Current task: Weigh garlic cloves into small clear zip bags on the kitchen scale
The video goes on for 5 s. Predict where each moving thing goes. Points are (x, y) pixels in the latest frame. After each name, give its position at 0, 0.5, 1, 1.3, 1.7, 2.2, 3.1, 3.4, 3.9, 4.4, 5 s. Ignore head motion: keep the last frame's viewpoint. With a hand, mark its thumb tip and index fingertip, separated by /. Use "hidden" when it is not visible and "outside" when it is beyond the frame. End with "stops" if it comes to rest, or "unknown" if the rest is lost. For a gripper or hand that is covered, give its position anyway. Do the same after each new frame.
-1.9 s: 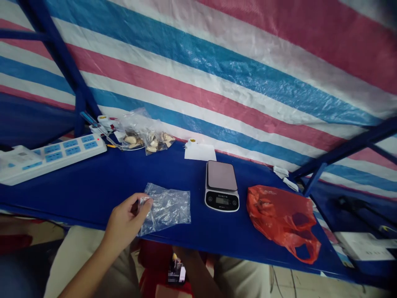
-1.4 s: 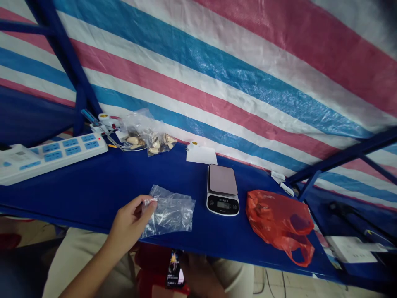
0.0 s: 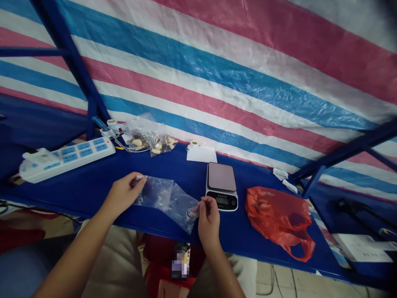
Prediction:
small clear zip bag: (183, 208) (183, 206) (178, 197) (176, 195) (171, 192) (172, 193) (182, 173) stops
small clear zip bag: (154, 193) (108, 197) (108, 197) (108, 197) (108, 197) (108, 197) (108, 197) (131, 195) (163, 211) (167, 210) (171, 211)
left hand: (148, 179)/(146, 179) (176, 205)/(179, 187) unknown
right hand: (202, 200)/(201, 200) (202, 191)/(197, 187) (168, 213)/(182, 191) (164, 207)/(177, 186) (163, 199)/(173, 182) (170, 197)/(176, 182) (230, 223)/(223, 216) (224, 223)/(217, 217) (216, 226)/(210, 218) (162, 223)/(172, 197) (176, 226)/(189, 199)

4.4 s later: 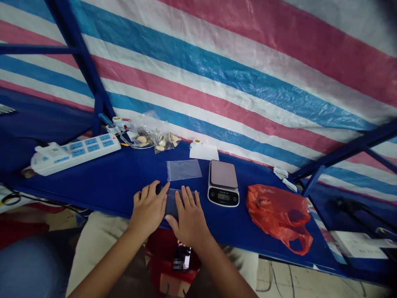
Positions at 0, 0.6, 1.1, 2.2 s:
left hand: (164, 196)/(168, 184) (161, 193)/(166, 182) (160, 194)/(165, 182) (162, 194)/(159, 185)
right hand: (167, 216)/(175, 192) (179, 219)/(192, 195) (170, 214)/(185, 189) (241, 210)/(235, 217)

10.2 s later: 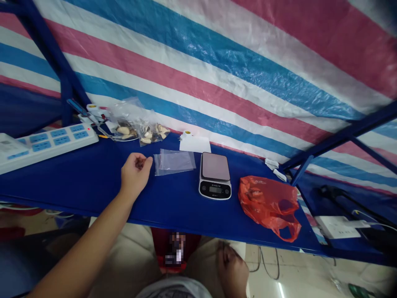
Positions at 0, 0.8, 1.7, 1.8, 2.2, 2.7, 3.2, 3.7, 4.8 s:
small clear zip bag: (177, 160) (179, 159) (179, 158) (180, 153) (184, 149) stops
small clear zip bag: (174, 164) (176, 162) (176, 159) (178, 155) (182, 150) stops
clear zip bag for garlic cloves: (152, 132) (152, 132) (152, 132) (152, 132) (152, 132) (152, 132) (154, 126) (247, 197) (273, 214)
left hand: (150, 159)/(145, 161) (167, 160)/(158, 157) (168, 153)/(163, 147) (169, 150)/(165, 144) (168, 146)/(163, 140) (147, 123)/(138, 112) (157, 117)/(153, 114) (254, 179)/(250, 183) (281, 204)/(281, 201)
right hand: (222, 246)/(222, 260) (224, 247)/(224, 259) (226, 248)/(225, 260) (225, 248)/(225, 260) (225, 247)/(225, 259) (224, 246)/(224, 256) (226, 249)/(227, 264) (269, 234)/(251, 210) (271, 222)/(265, 210)

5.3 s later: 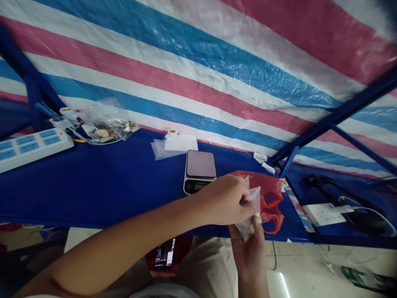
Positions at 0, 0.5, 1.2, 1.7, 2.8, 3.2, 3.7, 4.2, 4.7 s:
clear zip bag for garlic cloves: (249, 210) (330, 259) (295, 227) (275, 224) hidden hidden hidden hidden (259, 197)
red plastic carrier bag: (267, 197) (256, 193) (250, 206) (235, 199) (236, 205) stops
left hand: (252, 207)/(238, 215) (267, 209)/(279, 206) (271, 186)/(257, 191) (267, 181)/(265, 181) (262, 192)/(261, 184) (256, 191)/(262, 188) (254, 193)/(259, 192) (255, 192)/(258, 186) (253, 192)/(251, 187)
right hand: (253, 214)/(249, 203) (356, 281)/(330, 243) (284, 241)/(296, 231) (261, 226)/(295, 234) (257, 199)/(259, 188) (258, 195)/(256, 190) (257, 194)/(256, 193) (248, 194)/(257, 173) (253, 202)/(257, 195)

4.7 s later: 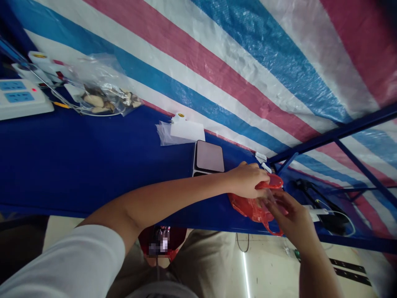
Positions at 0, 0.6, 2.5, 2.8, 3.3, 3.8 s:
clear zip bag for garlic cloves: (267, 197) (267, 191) (315, 209) (278, 174) (206, 205) (153, 182)
red plastic carrier bag: (252, 204) (252, 203) (276, 198) stops
left hand: (268, 194)/(264, 188) (271, 178)/(264, 180) (285, 200)/(302, 195) (263, 172)/(273, 164) (206, 201)/(210, 186) (141, 165)/(137, 146)
right hand: (265, 202)/(267, 195) (277, 195)/(280, 194) unknown

